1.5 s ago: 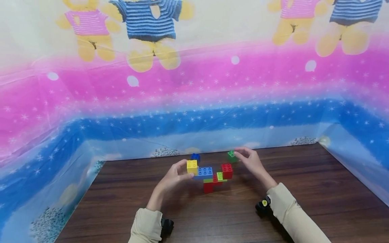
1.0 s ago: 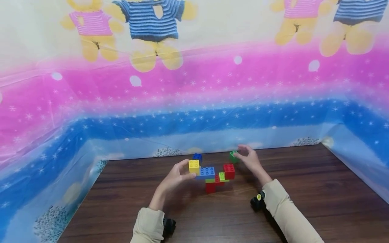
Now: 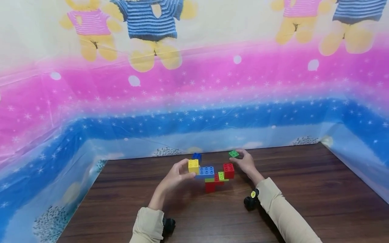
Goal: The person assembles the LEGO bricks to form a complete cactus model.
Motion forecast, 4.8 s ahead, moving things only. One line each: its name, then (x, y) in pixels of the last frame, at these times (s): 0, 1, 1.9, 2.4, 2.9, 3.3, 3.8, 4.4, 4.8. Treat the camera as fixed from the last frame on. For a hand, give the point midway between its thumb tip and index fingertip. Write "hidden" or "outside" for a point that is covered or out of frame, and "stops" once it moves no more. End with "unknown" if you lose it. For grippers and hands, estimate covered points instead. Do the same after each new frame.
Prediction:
green LEGO brick: (233, 156) (235, 152) (224, 153) (216, 158) (211, 165) stops
right hand: (227, 152) (229, 148) (218, 149) (209, 153) (204, 159) (203, 160) stops

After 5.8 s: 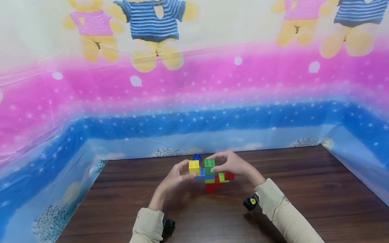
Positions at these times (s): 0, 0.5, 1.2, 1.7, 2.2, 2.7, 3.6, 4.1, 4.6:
right hand: (203, 163) (202, 163) (203, 163) (203, 164) (203, 164) (202, 164) (208, 148) (207, 153) (204, 155)

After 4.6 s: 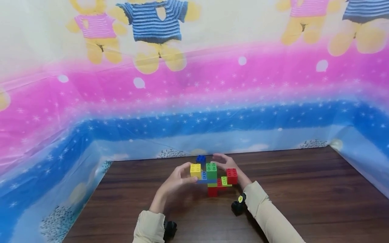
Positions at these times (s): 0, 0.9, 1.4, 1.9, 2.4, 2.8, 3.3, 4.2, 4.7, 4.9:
dark blue LEGO brick: (201, 160) (201, 160) (201, 160) (200, 160) (200, 160) (203, 160) (209, 158) (213, 149) (214, 151) (212, 154)
right hand: (207, 157) (198, 157) (198, 158) (196, 157) (196, 157) (198, 157) (205, 155) (209, 145) (209, 147) (207, 150)

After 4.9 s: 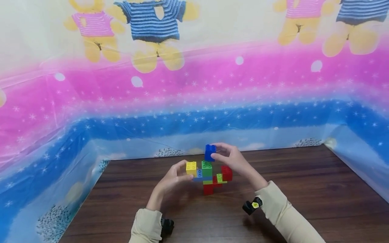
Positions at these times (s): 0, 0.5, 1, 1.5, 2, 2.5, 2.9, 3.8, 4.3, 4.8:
dark blue LEGO brick: (210, 153) (208, 158) (207, 159) (207, 159) (207, 160) (207, 160) (207, 160) (209, 160) (211, 156) hidden
right hand: (205, 149) (203, 153) (201, 155) (203, 155) (202, 155) (202, 156) (202, 157) (204, 158) (207, 154) unknown

